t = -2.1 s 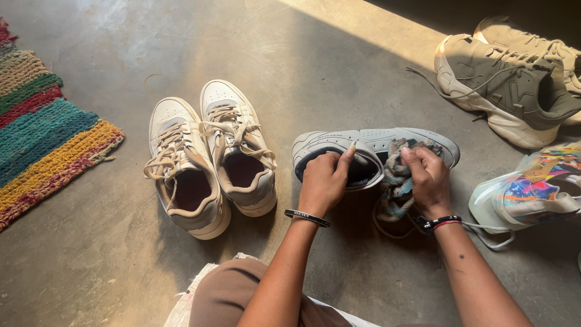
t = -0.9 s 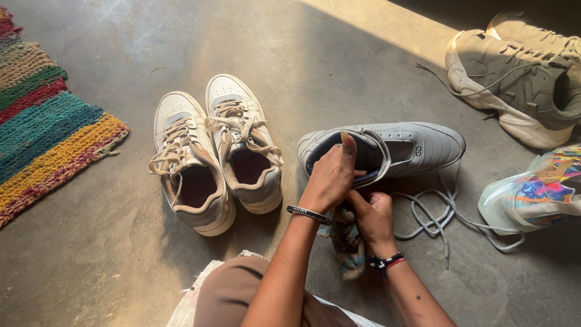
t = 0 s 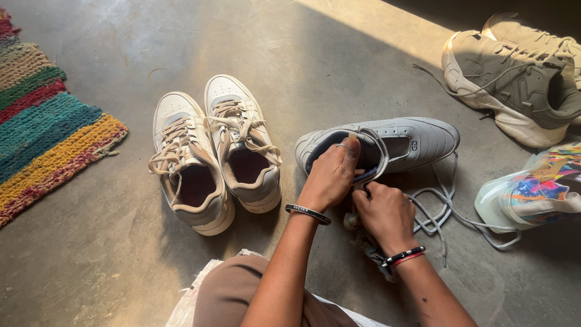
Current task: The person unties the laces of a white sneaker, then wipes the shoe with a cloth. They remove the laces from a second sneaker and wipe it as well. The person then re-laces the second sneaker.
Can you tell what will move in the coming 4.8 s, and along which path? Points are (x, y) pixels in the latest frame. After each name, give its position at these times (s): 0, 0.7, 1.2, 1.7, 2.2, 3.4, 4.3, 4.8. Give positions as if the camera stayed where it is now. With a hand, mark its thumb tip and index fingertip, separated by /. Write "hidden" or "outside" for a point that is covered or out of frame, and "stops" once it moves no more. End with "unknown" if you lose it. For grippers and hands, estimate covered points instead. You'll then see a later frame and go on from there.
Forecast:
light grey unlaced sneaker with strap: (379, 149) (393, 160) (382, 158) (375, 156) (373, 152) (380, 155) (381, 158) (383, 163)
blue and beige striped cloth: (370, 245) (494, 141) (429, 161) (425, 189) (436, 197) (401, 221) (395, 249) (392, 249)
left hand: (355, 140)/(346, 167) (360, 143)/(350, 175) (367, 144)/(353, 179) (365, 144)/(348, 177) (384, 158)/(343, 174) (358, 150)/(343, 170) (338, 128)/(338, 159) (378, 173)/(344, 174)
right hand: (359, 191)/(367, 202) (477, 90)/(483, 93) (396, 95)/(409, 73) (398, 137)/(403, 147) (383, 163)/(384, 169) (366, 185)/(371, 181) (383, 200)/(377, 193) (376, 215)/(372, 201)

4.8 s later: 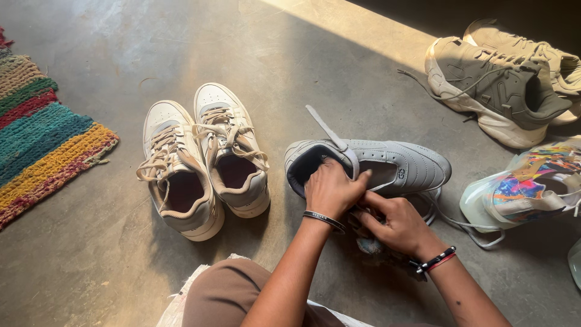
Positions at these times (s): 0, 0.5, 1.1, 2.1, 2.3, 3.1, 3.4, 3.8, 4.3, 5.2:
light grey unlaced sneaker with strap: (370, 165) (369, 161) (365, 159) (364, 155) (360, 151) (361, 160) (360, 159) (346, 168) stops
blue and beige striped cloth: (381, 250) (388, 160) (368, 164) (385, 170) (443, 141) (391, 149) (428, 169) (414, 114) (385, 89) (406, 185)
left hand: (366, 175)/(334, 177) (335, 166)/(326, 164) (363, 157)/(336, 180) (365, 157)/(330, 189) (359, 151)/(329, 186) (354, 143)/(332, 186) (358, 150)/(335, 191) (368, 167)/(342, 191) (372, 193)/(367, 179) (345, 147)/(342, 169)
right hand: (365, 216)/(361, 203) (397, 158)/(405, 152) (365, 182)/(355, 163) (408, 177)/(392, 176) (464, 157)/(450, 147) (416, 175)/(399, 168) (454, 158)/(445, 150) (351, 139)/(312, 132) (333, 144)/(302, 157) (352, 147)/(361, 145)

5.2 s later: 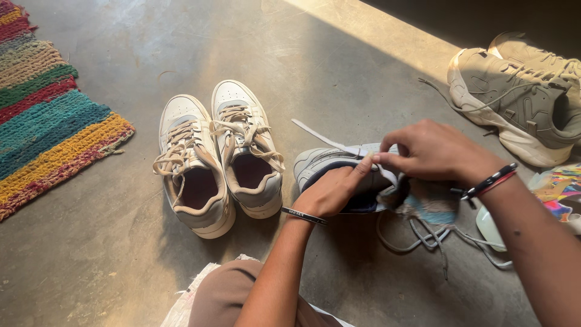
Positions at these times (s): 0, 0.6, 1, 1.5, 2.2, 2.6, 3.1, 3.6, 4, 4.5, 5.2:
light grey unlaced sneaker with strap: (368, 177) (380, 165) (375, 170) (375, 168) (362, 164) (369, 166) (367, 174) stops
blue and beige striped cloth: (428, 202) (456, 189) (398, 229) (420, 193) (372, 149) (420, 157) (448, 173) (393, 169) (377, 186) (435, 183) (383, 198)
left hand: (369, 157)/(360, 179) (338, 138)/(344, 170) (355, 145)/(351, 177) (376, 209)/(336, 178) (347, 146)/(337, 171) (349, 147)/(338, 169) (356, 156)/(340, 174) (353, 156)/(336, 174) (352, 154)/(336, 175) (361, 158)/(336, 170) (358, 157)/(337, 172)
right hand: (375, 158)/(384, 156) (377, 191)/(385, 185) (381, 177)/(385, 159) (425, 160)/(429, 153) (383, 173)/(385, 150) (429, 157)/(434, 143) (463, 156)/(466, 142) (404, 173)/(397, 153) (387, 184)/(377, 164) (446, 157)/(441, 139) (393, 177)/(383, 162)

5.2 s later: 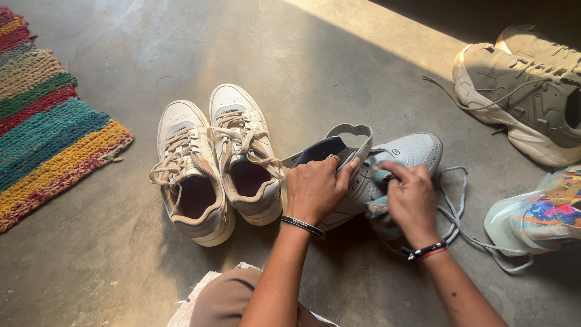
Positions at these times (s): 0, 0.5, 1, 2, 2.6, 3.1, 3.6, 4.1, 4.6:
light grey unlaced sneaker with strap: (367, 174) (366, 176) (368, 176) (368, 130) (340, 110) (348, 151) (349, 151) (350, 158) (354, 162)
blue and beige striped cloth: (383, 200) (390, 194) (402, 179) (388, 192) (410, 226) (426, 211) (447, 170) (478, 135) (409, 104)
left hand: (356, 160)/(335, 176) (356, 160)/(336, 177) (359, 161)/(337, 175) (342, 146)/(335, 160) (341, 146)/(325, 143) (350, 190)/(347, 182) (357, 192)/(349, 188) (358, 198)/(345, 183) (348, 190)/(347, 170)
right hand: (394, 179)/(382, 163) (402, 176)/(392, 160) (409, 175)/(397, 159) (400, 174)/(397, 148) (402, 196)/(395, 182) (429, 181)/(421, 170) (468, 148)/(474, 130) (472, 142)/(510, 105) (419, 102)/(412, 102)

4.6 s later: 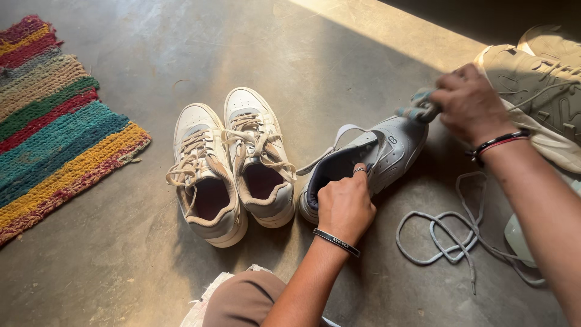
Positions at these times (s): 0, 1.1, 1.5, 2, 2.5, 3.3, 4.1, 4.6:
light grey unlaced sneaker with strap: (365, 165) (363, 164) (363, 167) (359, 169) (364, 167) (330, 133) (318, 139) (314, 139)
blue and beige striped cloth: (421, 107) (421, 112) (397, 128) (402, 109) (388, 134) (341, 130) (317, 74) (314, 86)
left hand: (358, 193)/(358, 173) (355, 190)/(350, 167) (355, 188)/(345, 168) (354, 187)/(347, 168) (360, 189)/(351, 171) (313, 167)/(299, 153) (304, 157)/(291, 144) (297, 154)/(290, 143)
right hand: (432, 105)/(425, 105) (430, 109)/(419, 96) (408, 143)/(403, 125) (399, 131)/(410, 112) (399, 154)/(397, 134) (365, 171)/(355, 139) (335, 90)/(329, 75) (332, 105)/(316, 94)

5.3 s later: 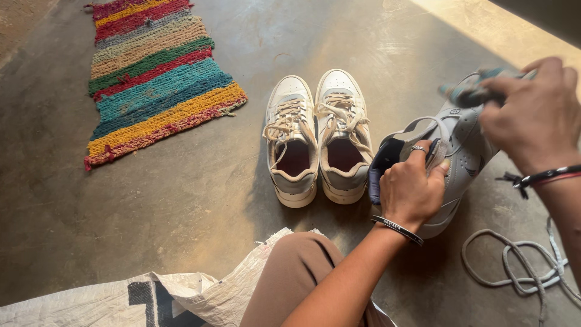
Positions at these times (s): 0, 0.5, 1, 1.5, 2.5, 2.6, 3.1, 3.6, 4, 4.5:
light grey unlaced sneaker with strap: (445, 150) (459, 167) (463, 175) (563, 181) outside outside outside outside outside outside
blue and beige striped cloth: (477, 89) (491, 109) (512, 139) outside outside outside outside outside outside outside
left hand: (444, 163)/(430, 143) (460, 190)/(468, 172) (469, 204)/(481, 183) (519, 224)/(551, 205) outside outside outside outside outside outside
right hand: (498, 110)/(489, 92) (510, 115)/(502, 103) (522, 156)/(516, 144) outside outside outside outside outside outside outside

